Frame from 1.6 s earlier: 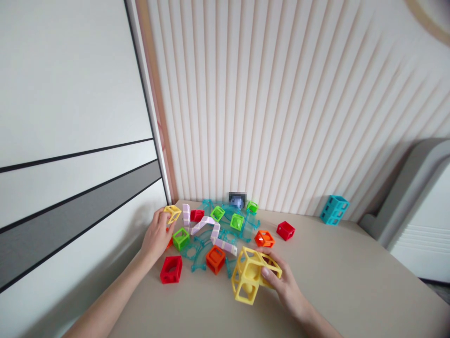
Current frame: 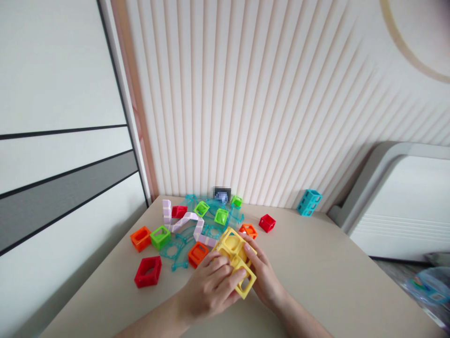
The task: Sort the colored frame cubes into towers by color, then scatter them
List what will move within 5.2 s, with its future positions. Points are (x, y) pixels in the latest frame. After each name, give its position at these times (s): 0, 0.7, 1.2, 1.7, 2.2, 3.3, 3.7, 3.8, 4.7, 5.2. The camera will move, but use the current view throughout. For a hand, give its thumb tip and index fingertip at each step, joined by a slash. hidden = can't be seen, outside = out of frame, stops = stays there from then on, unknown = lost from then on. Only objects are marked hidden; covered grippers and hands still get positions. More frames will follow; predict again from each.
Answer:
single yellow frame cube: (243, 279) (248, 284) (246, 284) (244, 275) (245, 262) (240, 273) stops
left hand: (241, 284)/(245, 271) (239, 292)/(249, 289) (236, 287)/(248, 282) (235, 276)/(245, 273) (224, 261)/(224, 238) (230, 269)/(220, 236) stops
right hand: (246, 243)/(239, 236) (249, 241)/(241, 236) (251, 238)/(242, 234) (250, 239)/(240, 235) (251, 237)/(239, 231) (244, 260)/(240, 230) (241, 261)/(242, 231) (241, 261)/(242, 231) (240, 258)/(242, 233) (247, 261)/(243, 230)

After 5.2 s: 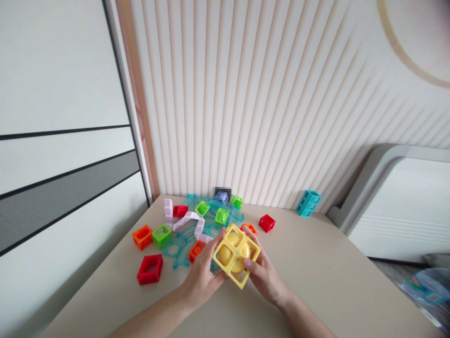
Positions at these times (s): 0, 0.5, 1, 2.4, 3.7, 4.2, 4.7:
yellow frame cube cluster: (236, 248) (236, 249) (235, 249) (235, 265) (239, 256) (235, 247) (235, 258)
single yellow frame cube: (240, 270) (239, 271) (238, 272) (237, 291) (240, 281) (242, 267) (243, 274)
left hand: (230, 267)/(223, 233) (231, 268)/(225, 235) (228, 268)/(224, 235) (230, 279)/(235, 251) (233, 276)/(231, 242) (227, 265)/(222, 238) (232, 277)/(226, 240)
right hand: (247, 259)/(243, 229) (246, 260)/(242, 235) (244, 261)/(243, 235) (245, 275)/(232, 263) (246, 264)/(240, 233) (241, 254)/(242, 228) (241, 259)/(244, 228)

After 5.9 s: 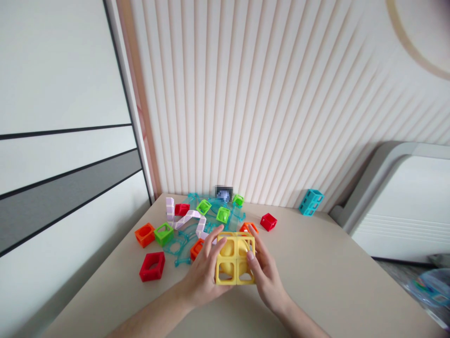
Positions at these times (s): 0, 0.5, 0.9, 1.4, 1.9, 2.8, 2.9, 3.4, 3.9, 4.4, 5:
yellow frame cube cluster: (236, 253) (233, 240) (243, 236) (297, 215) (291, 203) stops
single yellow frame cube: (245, 270) (236, 255) (240, 249) (300, 220) (294, 207) stops
orange frame cube: (249, 229) (249, 229) (249, 229) (249, 229) (249, 229) (249, 229) (249, 229) (248, 232) (251, 229) (257, 223) (255, 225)
left hand: (232, 274)/(225, 239) (221, 251)/(226, 233) (225, 253)/(236, 242) (227, 262)/(240, 247) (227, 259)/(238, 248) (226, 258)/(234, 251) (225, 259)/(233, 254) (223, 261)/(230, 261) (226, 264)/(231, 264) (226, 263)/(232, 264) (211, 249)/(208, 240)
right hand: (250, 250)/(246, 227) (239, 258)/(251, 229) (240, 253)/(261, 224) (287, 216)/(313, 212) (282, 205)/(303, 203) (287, 215)/(297, 212) (286, 219)/(289, 215) (249, 234)/(248, 222) (253, 233)/(252, 219) (257, 229)/(259, 214) (255, 230)/(255, 217)

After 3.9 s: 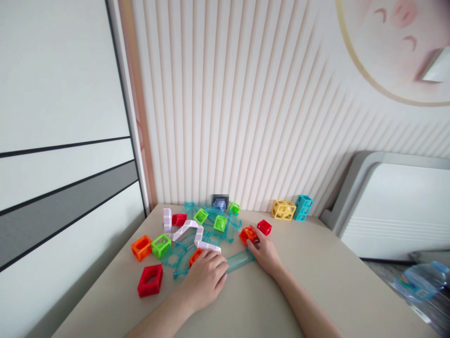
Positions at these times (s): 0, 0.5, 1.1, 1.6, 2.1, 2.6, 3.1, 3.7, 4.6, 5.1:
orange frame cube: (248, 236) (253, 230) (252, 231) (251, 231) (251, 232) (251, 230) (233, 243) (231, 245) (223, 257) (225, 254)
orange frame cube: (195, 257) (195, 257) (202, 260) (204, 264) (206, 261) (209, 246) (213, 261) (212, 264) (209, 267) (212, 262)
left hand: (225, 273)/(229, 273) (225, 272)/(230, 272) (209, 258)/(207, 250) (206, 262)/(214, 256) (207, 252)/(212, 252) (210, 246)/(211, 237) (207, 263)/(218, 243) (207, 256)/(217, 248) (210, 260)/(216, 247) (216, 259)/(218, 246)
right hand: (249, 240)/(248, 226) (254, 236)/(254, 221) (252, 237)/(251, 224) (252, 237)/(251, 223) (251, 238)/(250, 224) (251, 237)/(253, 222) (235, 257)/(240, 233) (234, 258)/(236, 236) (232, 263)/(228, 245) (234, 260)/(228, 250)

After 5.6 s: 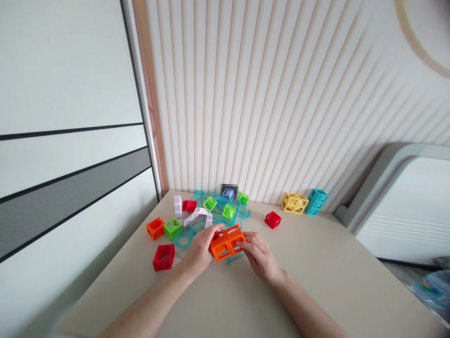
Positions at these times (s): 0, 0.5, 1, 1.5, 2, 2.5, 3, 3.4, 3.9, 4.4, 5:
orange frame cube: (235, 239) (242, 236) (235, 242) (233, 244) (234, 242) (251, 231) (242, 241) (242, 240) (242, 241) (242, 242) (246, 239)
orange frame cube: (220, 247) (223, 247) (220, 250) (216, 253) (219, 256) (235, 235) (227, 247) (227, 246) (227, 247) (227, 247) (232, 243)
orange frame cube: (155, 228) (155, 228) (155, 228) (155, 228) (155, 228) (158, 229) (159, 229) (157, 226) (154, 229) (158, 227) (201, 220)
left hand: (216, 241)/(225, 227) (217, 243)/(227, 232) (222, 244)/(227, 241) (223, 245)/(229, 240) (221, 241)/(227, 237) (178, 216)/(182, 209) (149, 231)/(170, 224) (145, 235)/(169, 221) (143, 231)/(159, 223) (152, 232)/(171, 225) (194, 211)/(199, 205)
right hand: (245, 250)/(234, 244) (250, 243)/(241, 238) (241, 253)/(235, 246) (236, 261)/(233, 245) (231, 264)/(234, 228) (242, 242)/(251, 220) (237, 255)/(240, 229) (237, 254)/(241, 229) (237, 254)/(240, 229) (237, 255)/(239, 230) (240, 250)/(246, 226)

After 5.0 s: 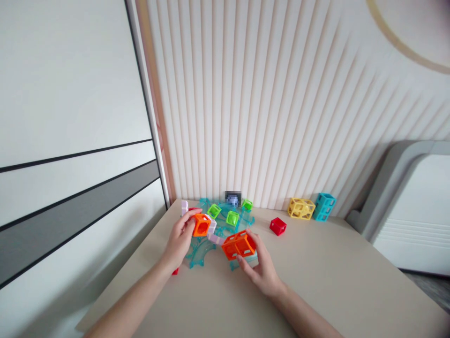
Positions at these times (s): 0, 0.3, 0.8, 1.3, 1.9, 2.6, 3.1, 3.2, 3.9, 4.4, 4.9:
orange frame cube: (246, 244) (260, 233) (260, 239) stops
orange frame cube: (232, 248) (244, 232) (242, 236) (244, 241) (247, 241) (249, 244) stops
orange frame cube: (201, 225) (218, 223) (224, 235) (229, 246) (231, 244) (233, 249) (232, 253) stops
left hand: (195, 217)/(201, 212) (214, 220)/(217, 216) (226, 241)/(228, 232) (232, 256)/(238, 245) (236, 259)/(249, 251) (242, 264)/(250, 260) (246, 267)/(254, 263) (246, 267)/(255, 263) (246, 268)/(257, 256) stops
right hand: (241, 255)/(245, 232) (252, 240)/(262, 223) (251, 246)/(262, 233) (254, 244)/(260, 228) (257, 234)/(261, 223) (256, 233)/(257, 225) (253, 235)/(256, 224) (253, 235)/(256, 224) (254, 239)/(257, 229) (259, 234)/(257, 230) (258, 234)/(256, 229)

